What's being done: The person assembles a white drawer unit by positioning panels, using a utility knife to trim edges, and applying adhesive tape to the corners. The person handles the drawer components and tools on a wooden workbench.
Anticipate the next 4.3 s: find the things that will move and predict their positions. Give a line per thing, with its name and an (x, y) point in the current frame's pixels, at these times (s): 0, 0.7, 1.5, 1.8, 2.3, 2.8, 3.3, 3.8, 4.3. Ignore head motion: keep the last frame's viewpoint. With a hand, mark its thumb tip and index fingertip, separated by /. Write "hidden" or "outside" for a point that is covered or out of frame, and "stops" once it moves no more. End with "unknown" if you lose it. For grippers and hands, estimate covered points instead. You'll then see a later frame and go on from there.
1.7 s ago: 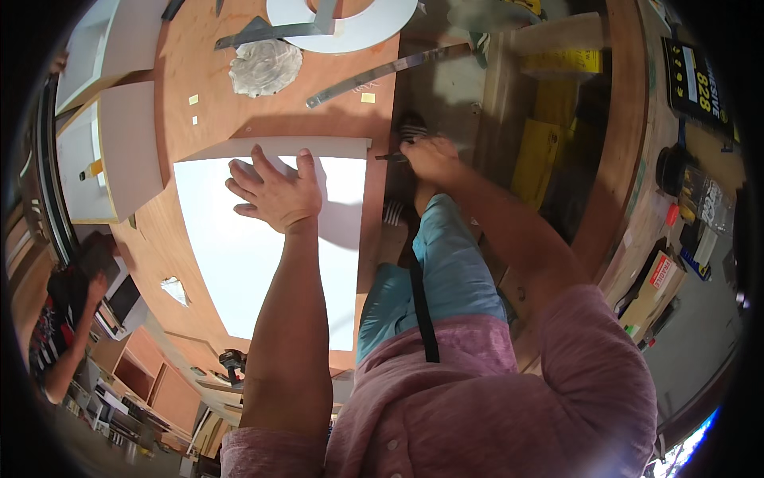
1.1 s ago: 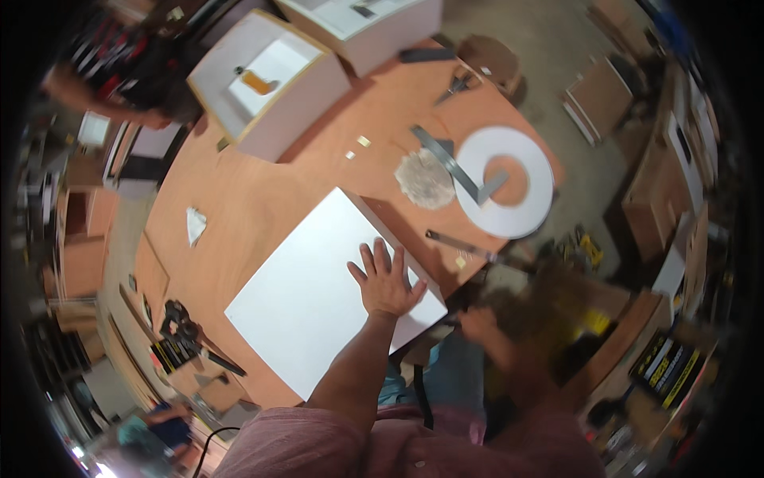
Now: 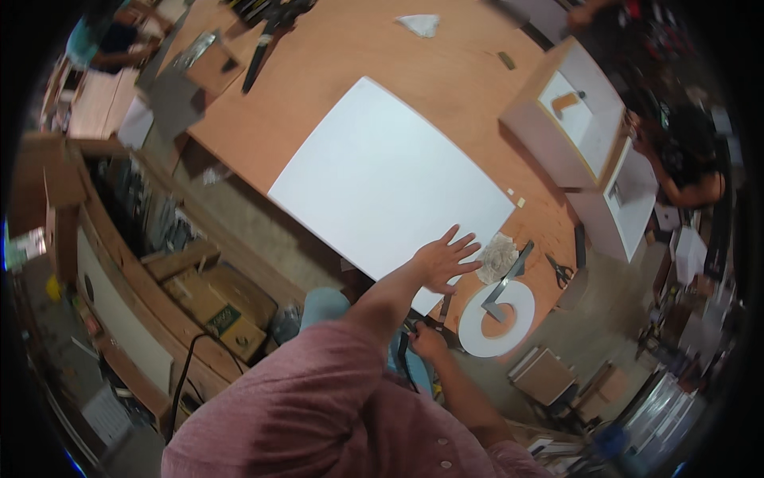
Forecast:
black utility knife: (409, 329) (427, 299) (428, 292) (428, 291) (436, 293) stops
left hand: (456, 289)/(477, 260) (371, 204)/(347, 177) unknown
right hand: (409, 334)/(417, 328) (425, 306)/(434, 304) (426, 295)/(432, 289) (427, 296)/(435, 292) (435, 302)/(444, 304) (432, 301)/(438, 295) (432, 296)/(437, 291) (430, 295)/(437, 294) (436, 301)/(441, 297)

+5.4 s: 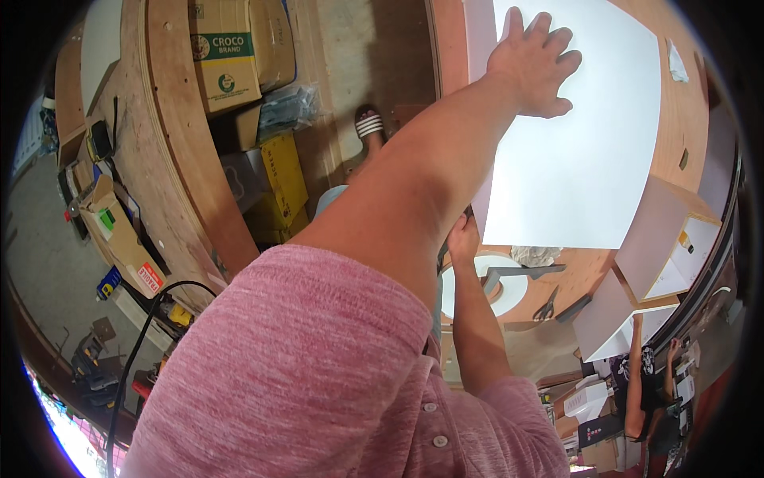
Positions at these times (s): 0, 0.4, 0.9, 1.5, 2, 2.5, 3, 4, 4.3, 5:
black utility knife: (468, 214) (465, 209) (469, 205) (468, 212) (469, 212) (467, 215) (463, 220) (469, 217) (468, 216) (496, 249)
right hand: (463, 213)/(462, 215) (461, 214)/(463, 218) (463, 216)/(466, 218) (464, 212)/(464, 215) (464, 214)/(468, 214) (462, 222)/(464, 225) (456, 232)/(458, 230) (463, 219)/(466, 223) (462, 223)/(468, 224) (494, 230)/(506, 230)

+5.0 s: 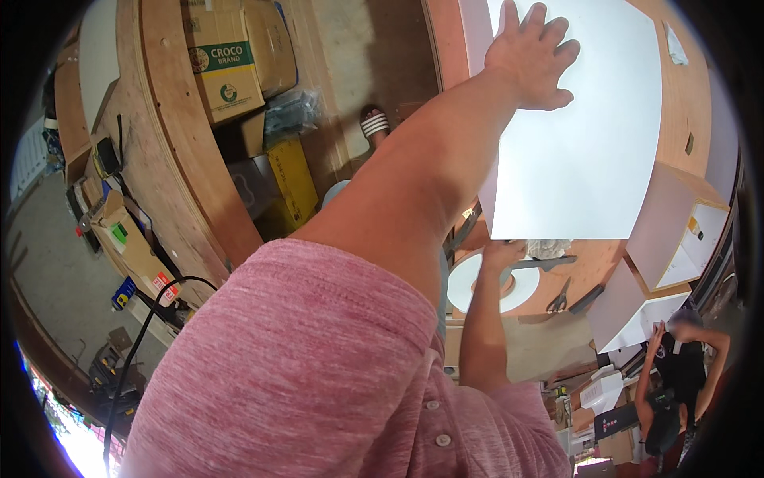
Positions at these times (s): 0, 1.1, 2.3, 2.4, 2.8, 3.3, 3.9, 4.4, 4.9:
white drawer box: (567, 125) (567, 125) (567, 125) (567, 125) (567, 125) (567, 125) (565, 97) (558, 94) (558, 94)
right hand: (504, 225)/(515, 225) (469, 176)/(464, 175) (480, 211)/(486, 209) (464, 202)/(474, 201) (424, 193)/(452, 182) (438, 205)/(458, 195) (629, 205)/(639, 210) (634, 122)/(630, 144) (638, 123)/(637, 151)

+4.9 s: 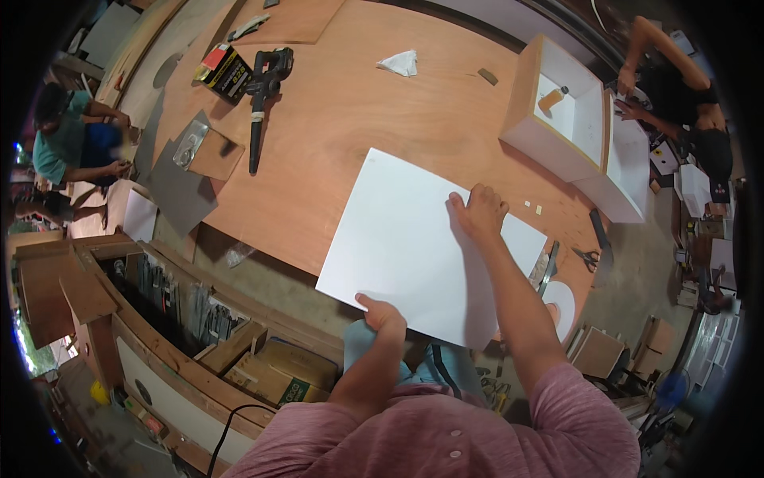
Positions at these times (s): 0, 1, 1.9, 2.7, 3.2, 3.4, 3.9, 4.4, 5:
white drawer box: (424, 245) (419, 271) (376, 315) (407, 208) (408, 209) (411, 215) (403, 240) (411, 243) (453, 274)
left hand: (357, 293)/(376, 306) (338, 331)/(356, 326) unknown
right hand: (454, 198)/(475, 199) (442, 227)/(447, 228) (446, 332)/(456, 308) (433, 263)/(446, 243) (425, 272)/(438, 256) (412, 289)/(422, 275) (389, 312)/(391, 310) (376, 318)/(379, 296) (517, 351)/(518, 332)

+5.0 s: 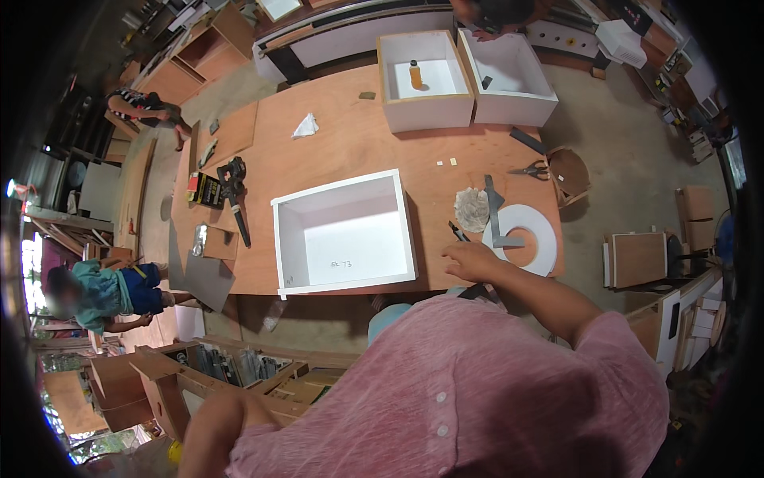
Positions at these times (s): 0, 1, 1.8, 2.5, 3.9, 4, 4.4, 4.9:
steel ruler: hidden (478, 269) (477, 277) (483, 284) (517, 237) stops
metal try square: (494, 219) (494, 219) (494, 219) (494, 219) (506, 212) (512, 209) (498, 207) (414, 228)
left hand: outside (386, 173)/(371, 167) (390, 172)/(371, 162) (427, 315)/(426, 294) (463, 349)/(461, 348) (463, 347)/(464, 347) (443, 350)/(445, 352) (436, 357)/(440, 354)
right hand: (447, 271)/(444, 257) (478, 295)/(487, 289) (480, 301)/(487, 290) (467, 292)/(470, 293) (504, 228)/(507, 221) (514, 221)/(510, 218) (524, 222)/(495, 215) (460, 230)/(423, 218)

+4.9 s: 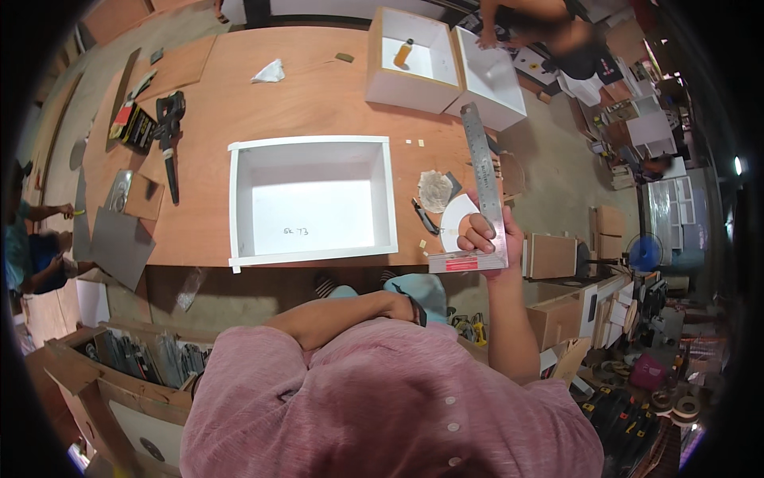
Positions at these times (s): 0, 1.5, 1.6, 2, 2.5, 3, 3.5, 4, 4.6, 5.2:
metal try square: (488, 197) (299, 250) (300, 251) (290, 276) (306, 292) (315, 274) (306, 267) (305, 264) (298, 267) (304, 264)
left hand: (412, 331)/(412, 328) (312, 254)/(313, 246) (314, 253)/(314, 245) (296, 271)/(300, 259) (297, 286)/(306, 278) (291, 268)/(307, 266) (295, 271)/(280, 245) (291, 270)/(288, 255) stops
right hand: (508, 207)/(471, 190) (348, 266)/(346, 267) (348, 267)/(344, 265) (344, 297)/(328, 267) (356, 301)/(336, 284) (338, 275)/(331, 269) (334, 266)/(327, 261) (331, 269)/(325, 266) (319, 278)/(320, 276) (328, 272)/(326, 271)

